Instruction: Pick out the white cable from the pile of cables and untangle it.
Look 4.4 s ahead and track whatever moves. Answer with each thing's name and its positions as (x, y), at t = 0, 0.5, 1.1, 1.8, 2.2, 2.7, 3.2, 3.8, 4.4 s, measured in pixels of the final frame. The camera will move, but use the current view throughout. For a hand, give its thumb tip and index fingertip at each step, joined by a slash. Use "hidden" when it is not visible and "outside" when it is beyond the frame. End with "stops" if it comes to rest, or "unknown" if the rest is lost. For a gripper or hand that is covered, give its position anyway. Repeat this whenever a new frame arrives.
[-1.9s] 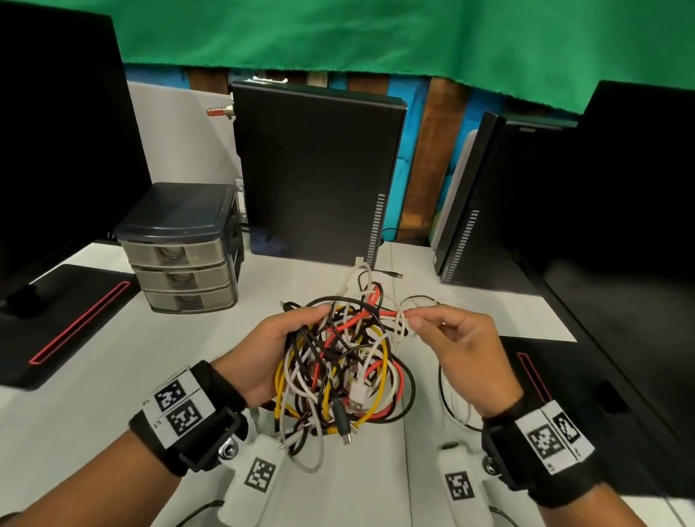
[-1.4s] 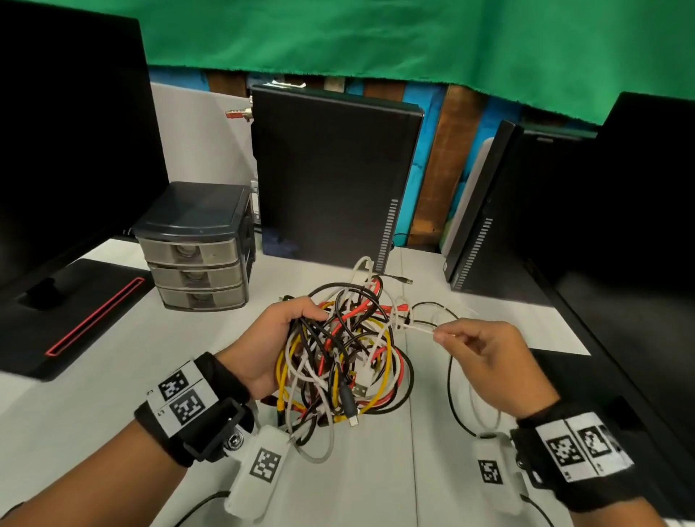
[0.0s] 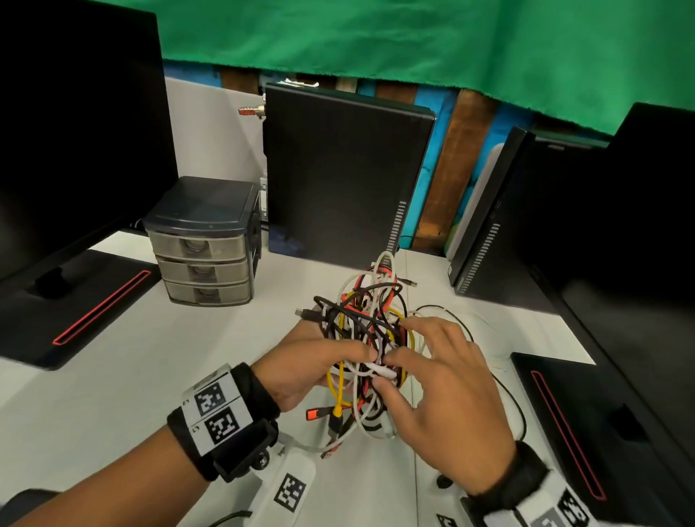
tangled bundle of multicolored cables: (362, 342) (366, 344) (354, 336) (362, 363) (386, 366) (401, 384) (298, 330) (382, 313) (393, 295)
white USB cable: (380, 372) (381, 358) (372, 360) (422, 338) (454, 352) (471, 340) (486, 320) (509, 400) (509, 400)
left hand: (375, 356)/(385, 337) (376, 372)/(382, 342) (368, 359)/(359, 320) (360, 376)/(382, 357) (363, 385)/(387, 363) (375, 389)/(395, 374) (275, 335)/(297, 311) (360, 304)/(393, 286) (403, 293)/(415, 284)
right hand: (377, 388)/(382, 373) (388, 365)/(386, 373) (379, 376)/(376, 380) (409, 338)/(407, 353) (441, 331)/(438, 332) (477, 308)/(478, 323) (534, 305)/(530, 315) (458, 309)/(450, 304) (478, 293)/(461, 302)

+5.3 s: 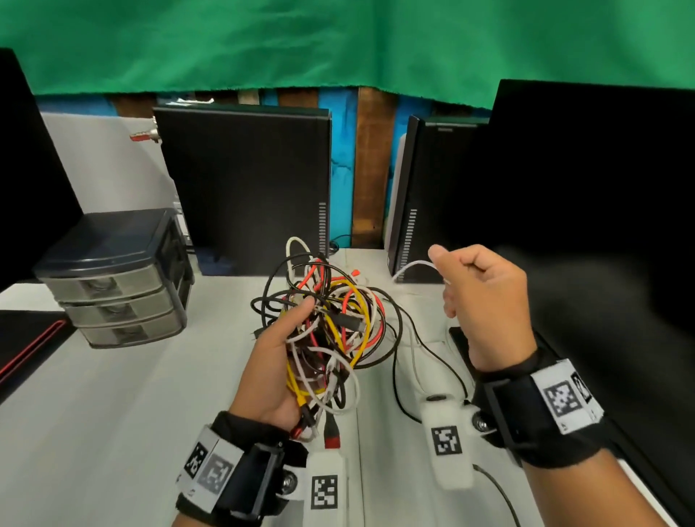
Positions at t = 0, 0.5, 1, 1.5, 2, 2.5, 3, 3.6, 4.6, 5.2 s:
tangled bundle of multicolored cables: (324, 324) (306, 325) (317, 310) (309, 322) (331, 334) (332, 332) (306, 331) (315, 335) (278, 340) (273, 303)
white USB cable: (418, 266) (372, 268) (378, 249) (369, 273) (373, 329) (374, 323) (353, 321) (340, 322) (386, 340) (349, 333)
left hand: (315, 299)/(346, 302) (292, 298)/(323, 296) (326, 331)/(338, 307) (322, 346)/(324, 318) (349, 363)/(344, 327) (349, 342)/(361, 335) (311, 338)/(330, 334) (330, 338)/(338, 323) (275, 344)/(296, 331) (290, 340)/(303, 316)
right hand: (435, 248)/(439, 268) (347, 313)/(343, 313) (361, 301)/(378, 316) (357, 314)/(367, 320) (372, 321)/(374, 334) (379, 322)/(376, 328) (359, 318)/(352, 325) (350, 339)/(325, 306) (402, 290)/(388, 248) (350, 332)/(347, 342)

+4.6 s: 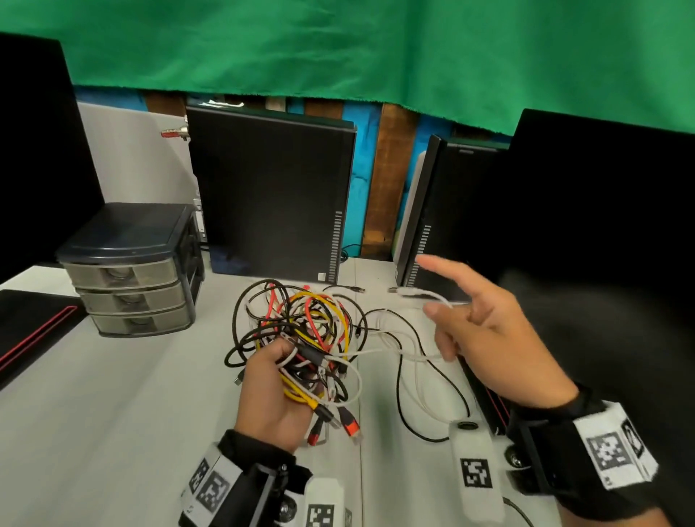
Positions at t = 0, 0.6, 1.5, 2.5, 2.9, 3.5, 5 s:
tangled bundle of multicolored cables: (298, 342) (308, 305) (322, 303) (362, 321) (386, 357) (386, 370) (395, 364)
white USB cable: (407, 350) (376, 340) (371, 343) (402, 301) (401, 331) (421, 323) (429, 303)
left hand: (295, 346)/(315, 335) (324, 342)/(334, 320) (340, 347)/(349, 310) (359, 358)/(347, 295) (379, 400)/(399, 325) (373, 404)/(391, 331) (400, 372)/(388, 350)
right hand: (430, 303)/(419, 261) (374, 339)/(371, 350) (370, 343)/(376, 362) (421, 291)/(418, 288) (397, 325)/(410, 324) (405, 315)/(407, 304) (442, 295)/(434, 298)

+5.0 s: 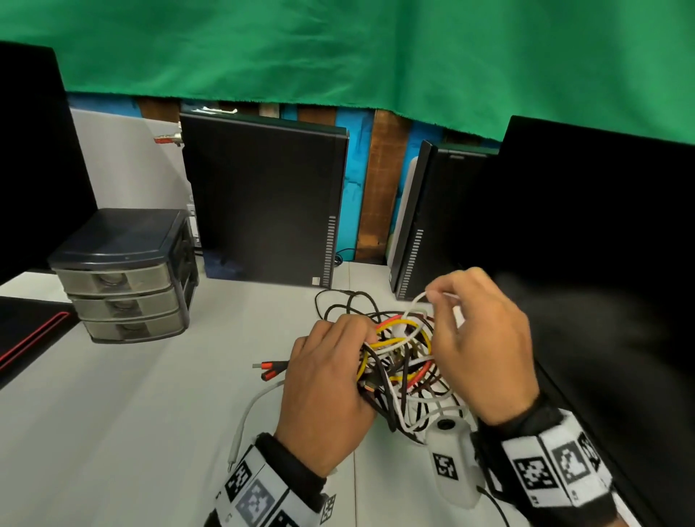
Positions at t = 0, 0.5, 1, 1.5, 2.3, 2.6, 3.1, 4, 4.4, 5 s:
tangled bundle of multicolored cables: (386, 367) (370, 383) (362, 368) (368, 383) (334, 361) (329, 371) (342, 395) (279, 342) (295, 347) (307, 349)
white USB cable: (418, 306) (390, 342) (386, 326) (389, 347) (381, 349) (374, 351) (428, 279) (309, 320) (330, 338) (347, 330)
left hand: (391, 375)/(378, 353) (374, 387)/(369, 368) (362, 378)/(356, 345) (365, 389)/(377, 358) (314, 360)/(330, 334) (310, 371)/(325, 346) (314, 389)/(335, 362) (290, 345)/(328, 344) (286, 338)/(327, 348) (257, 352)/(332, 351)
right hand: (431, 298)/(423, 302) (392, 332)/(387, 344) (402, 306)/(390, 311) (404, 314)/(394, 316) (398, 319)/(391, 330) (379, 351)/(374, 357) (471, 271)/(459, 278) (343, 332)/(322, 328) (334, 357)/(331, 350) (344, 341)/(340, 346)

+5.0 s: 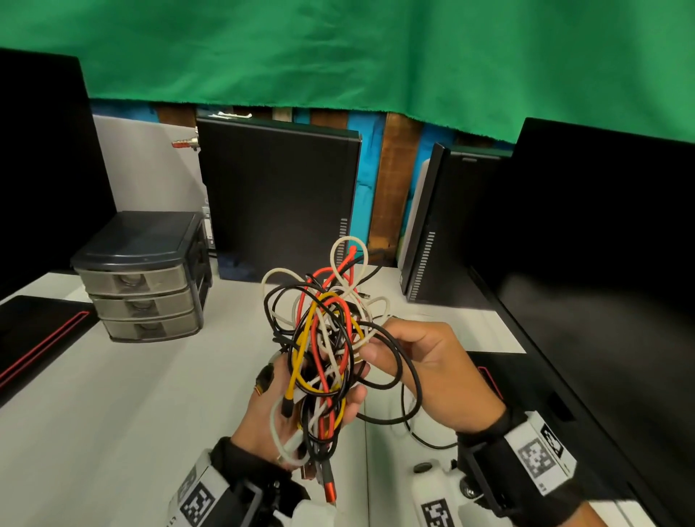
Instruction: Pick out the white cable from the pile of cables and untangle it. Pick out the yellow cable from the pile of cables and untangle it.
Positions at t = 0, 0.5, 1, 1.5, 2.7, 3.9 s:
tangled bundle of multicolored cables: (326, 350) (326, 345) (360, 348) (362, 367) (320, 362) (320, 355)
white USB cable: (367, 331) (380, 328) (419, 297) (518, 269) (398, 339) (388, 339)
left hand: (277, 352)/(351, 352) (317, 361)/(358, 353) (336, 355)/(357, 363) (331, 373)/(355, 375) (295, 355)/(317, 355) (297, 359)/(311, 357)
right hand: (367, 342)/(362, 347) (394, 322)/(388, 327) (429, 299)/(419, 294) (589, 255)/(585, 258) (399, 327)/(389, 317) (397, 335)/(392, 336)

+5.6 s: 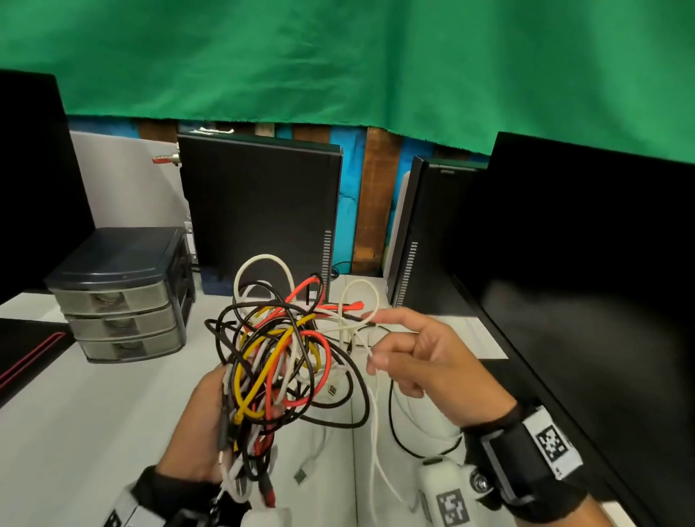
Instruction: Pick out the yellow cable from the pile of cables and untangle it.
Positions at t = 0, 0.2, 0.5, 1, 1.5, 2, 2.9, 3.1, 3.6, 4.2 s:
tangled bundle of multicolored cables: hidden (217, 330) (226, 326) (273, 339) (255, 339) (200, 358) (291, 291) (295, 291) (275, 306) (300, 314)
white USB cable: (369, 359) (424, 283) (315, 331) (360, 356) (439, 273) (537, 271) (421, 427) stops
right hand: (375, 358)/(367, 318) (443, 306)/(444, 279) (415, 314)/(425, 279) (362, 327)/(342, 333) (491, 266)/(474, 281) (634, 256)/(596, 263) (364, 329)/(361, 310) (382, 321)/(374, 311) (363, 364)/(359, 347) (408, 304)/(405, 316)

